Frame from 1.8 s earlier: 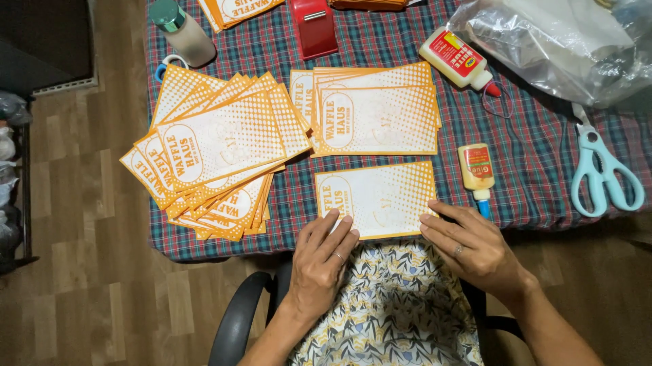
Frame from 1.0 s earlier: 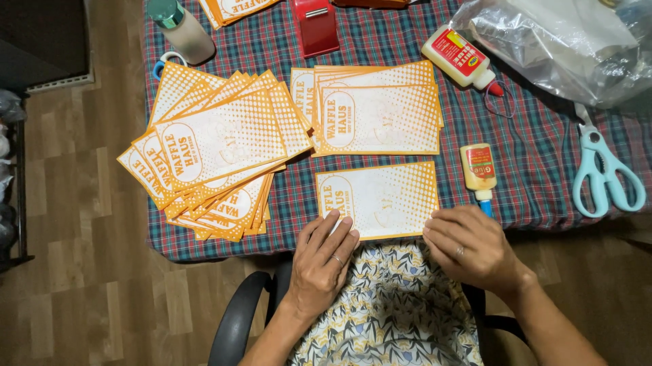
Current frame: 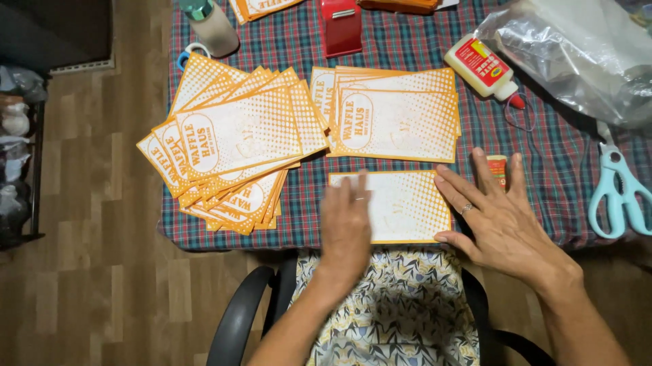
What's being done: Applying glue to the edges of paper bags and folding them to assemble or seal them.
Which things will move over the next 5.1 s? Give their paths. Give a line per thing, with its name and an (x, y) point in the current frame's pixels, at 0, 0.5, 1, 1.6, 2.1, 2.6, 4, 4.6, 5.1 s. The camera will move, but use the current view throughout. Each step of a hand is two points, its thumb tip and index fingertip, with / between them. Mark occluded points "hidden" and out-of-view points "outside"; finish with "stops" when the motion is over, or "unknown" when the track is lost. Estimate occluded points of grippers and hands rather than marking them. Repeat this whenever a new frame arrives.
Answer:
small yellow glue bottle with blue tip: (496, 169) (496, 169) (496, 169) (496, 169) (496, 169) (530, 175) (490, 220) (355, 242) (498, 191)
orange and white Waffle Haus paper bag: (389, 206) (390, 209) (241, 120) (244, 129) stops
orange and white Waffle Haus paper bag: (396, 125) (396, 121) (408, 160) (389, 187) (386, 190) (382, 181) (383, 182) (388, 187) (388, 191)
left hand: (340, 213)/(362, 172) (394, 258)/(397, 204) (244, 169)/(241, 121) (385, 205)/(381, 199) (421, 234)/(432, 225) (420, 193)/(414, 152) (417, 194)/(409, 167) (401, 177)/(398, 189) (398, 259)/(397, 257)
right hand: (438, 237)/(436, 174) (417, 169)/(419, 143) (438, 196)/(422, 186) (437, 220)/(457, 203) (463, 205)/(440, 201) (497, 182)/(512, 167) (461, 225)/(473, 208) (352, 234)/(356, 217) (492, 187)/(509, 162)

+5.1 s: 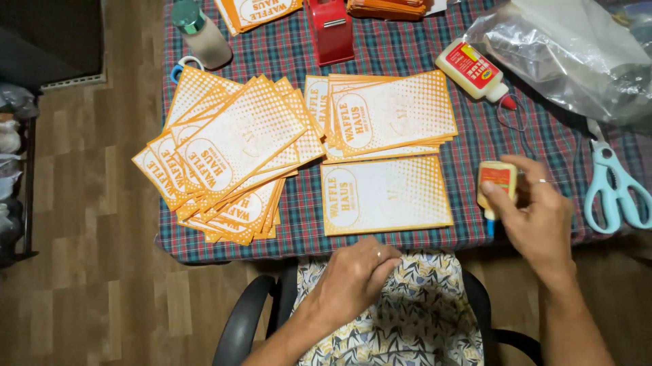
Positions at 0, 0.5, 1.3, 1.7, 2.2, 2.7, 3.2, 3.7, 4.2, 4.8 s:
orange and white Waffle Haus paper bag: (386, 194) (384, 195) (384, 194) (386, 194) (381, 195) (381, 199) (272, 192) (241, 133) stops
orange and white Waffle Haus paper bag: (394, 113) (394, 113) (394, 113) (394, 113) (394, 113) (394, 113) (406, 144) (389, 195) stops
left hand: (399, 261)/(398, 260) (351, 236)/(363, 225) (358, 238)/(364, 225) (374, 243)/(366, 229) (404, 190)/(407, 155) (358, 200)/(329, 178) (245, 230)/(268, 183) (398, 245)/(383, 223) (385, 231)/(368, 233) (402, 215)/(414, 216)
right hand: (488, 186)/(504, 161) (438, 240)/(429, 223) (434, 238)/(429, 225) (439, 222)/(428, 167) (436, 226)/(423, 165) (427, 191)/(425, 157) (459, 177)/(423, 160) (435, 229)/(406, 215) (486, 216)/(463, 215) (480, 189)/(504, 160)

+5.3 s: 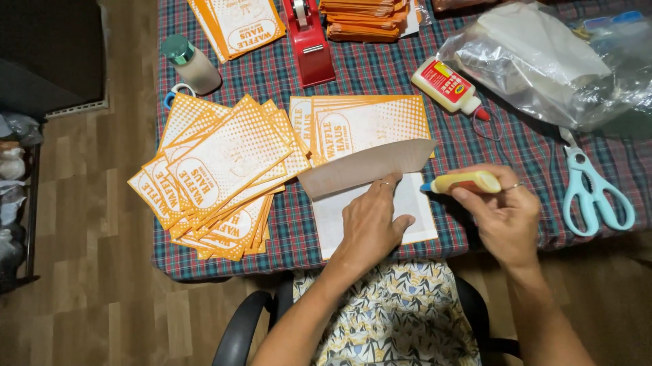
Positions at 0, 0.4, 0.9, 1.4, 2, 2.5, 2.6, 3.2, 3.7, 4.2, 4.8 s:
small yellow glue bottle with blue tip: (464, 183) (456, 178) (469, 208) (424, 242) (418, 236) (468, 194) stops
orange and white Waffle Haus paper bag: (372, 203) (374, 205) (373, 206) (377, 212) (377, 207) (375, 214) (374, 214) (373, 212) (376, 213) (374, 212) (366, 250)
orange and white Waffle Haus paper bag: (372, 125) (372, 125) (372, 125) (372, 125) (372, 125) (372, 125) (372, 125) (372, 125) (372, 125) (372, 125) (374, 140)
left hand: (412, 219)/(395, 173) (415, 224)/(401, 175) (415, 225)/(402, 174) (392, 207)/(387, 212) (395, 214)/(392, 216) (371, 263)/(368, 256) (354, 259)/(356, 246) (340, 256)/(352, 245) (350, 249)/(352, 252) (332, 218)/(336, 187) (353, 266)/(373, 240)
right hand: (454, 192)/(465, 175) (450, 184)/(463, 171) (464, 216)/(472, 199) (423, 246)/(431, 227) (435, 238)/(456, 200) (462, 208)/(462, 199) (444, 238)/(437, 229) (430, 248)/(421, 235) (439, 237)/(415, 177) (431, 234)/(411, 176) (431, 171)/(394, 152)

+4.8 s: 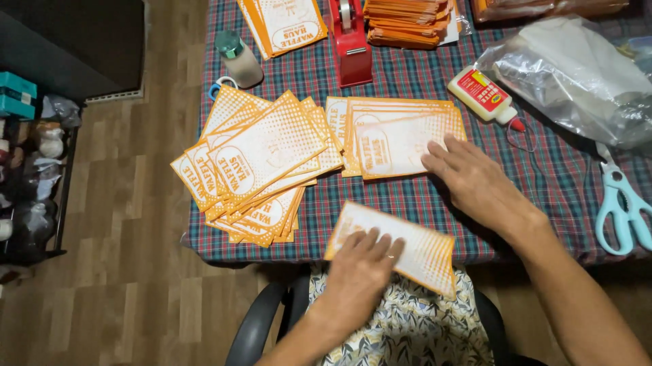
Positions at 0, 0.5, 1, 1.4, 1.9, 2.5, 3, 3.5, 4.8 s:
small yellow glue bottle with blue tip: (508, 195) (508, 195) (508, 195) (508, 195) (510, 203) (504, 181) (514, 203) (494, 232) (513, 195)
orange and white Waffle Haus paper bag: (391, 249) (272, 152) stops
orange and white Waffle Haus paper bag: (410, 143) (407, 217) (409, 211) (413, 208) (402, 212) (405, 204) (406, 202) (404, 204) (407, 211)
left hand: (378, 263)/(400, 240) (357, 204)/(333, 173) (409, 239)/(400, 240) (445, 270)/(420, 251) (437, 219)/(425, 215) (442, 221)/(427, 178) (446, 234)/(431, 176) (431, 218)/(429, 185) (379, 252)/(386, 241)
right hand: (460, 179)/(426, 157) (445, 248)/(419, 230) (503, 226)/(495, 221) (477, 242)/(443, 222) (493, 220)/(506, 187) (472, 186)/(487, 175) (488, 210)/(502, 197) (476, 242)/(488, 225) (474, 241)/(469, 229)

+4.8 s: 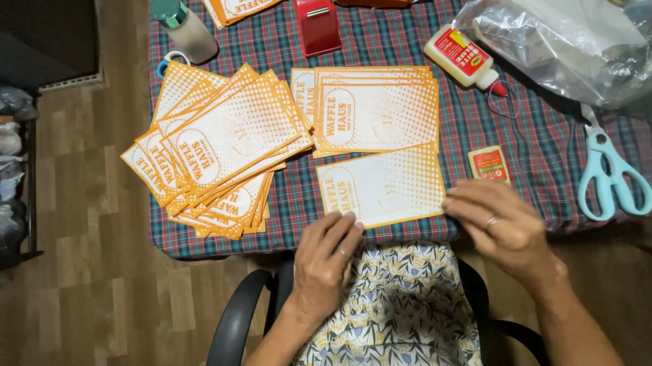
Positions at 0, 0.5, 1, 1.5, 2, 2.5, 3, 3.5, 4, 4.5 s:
small yellow glue bottle with blue tip: (489, 168) (489, 168) (489, 168) (489, 168) (489, 168) (489, 168) (489, 168) (489, 168) (495, 159) (452, 152)
orange and white Waffle Haus paper bag: (381, 189) (380, 188) (383, 190) (380, 193) (263, 171) (233, 132) stops
orange and white Waffle Haus paper bag: (378, 119) (378, 119) (378, 119) (378, 119) (376, 129) (363, 186) (366, 196) (361, 196) (360, 188) (361, 185)
left hand: (354, 234)/(359, 223) (349, 237)/(356, 223) (403, 184)/(398, 157) (314, 187)/(338, 207) (190, 224)/(202, 177) (375, 229)/(362, 212) (352, 204)/(352, 207) (394, 216)/(409, 202) (398, 206)/(391, 163) (405, 216)/(391, 161)
right hand: (452, 216)/(446, 205) (432, 210)/(429, 194) (437, 210)/(416, 154) (433, 217)/(420, 150) (402, 165)/(390, 136) (394, 212)/(385, 204) (448, 204)/(442, 197) (449, 183)/(437, 162) (488, 176)/(495, 159) (441, 163)/(453, 150)

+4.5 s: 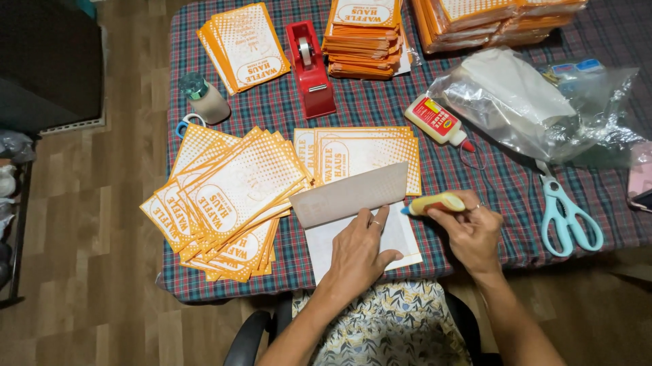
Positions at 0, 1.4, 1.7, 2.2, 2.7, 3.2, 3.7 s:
small yellow glue bottle with blue tip: (435, 204) (353, 277) (374, 255) (467, 206) stops
orange and white Waffle Haus paper bag: (360, 229) (357, 214) (354, 213) (363, 212) (371, 241) (364, 239) (364, 238)
left hand: (399, 256)/(385, 208) (373, 231)/(391, 222) (375, 230)/(390, 221) (385, 205)/(372, 161) (385, 286)/(361, 253) (329, 271)/(344, 264) (334, 273)/(342, 266)
right hand: (427, 209)/(436, 198) (350, 284)/(354, 264) (380, 259)/(382, 245) (470, 203)/(476, 177) (489, 211)/(489, 199) (410, 279)/(404, 267) (406, 277)/(403, 268)

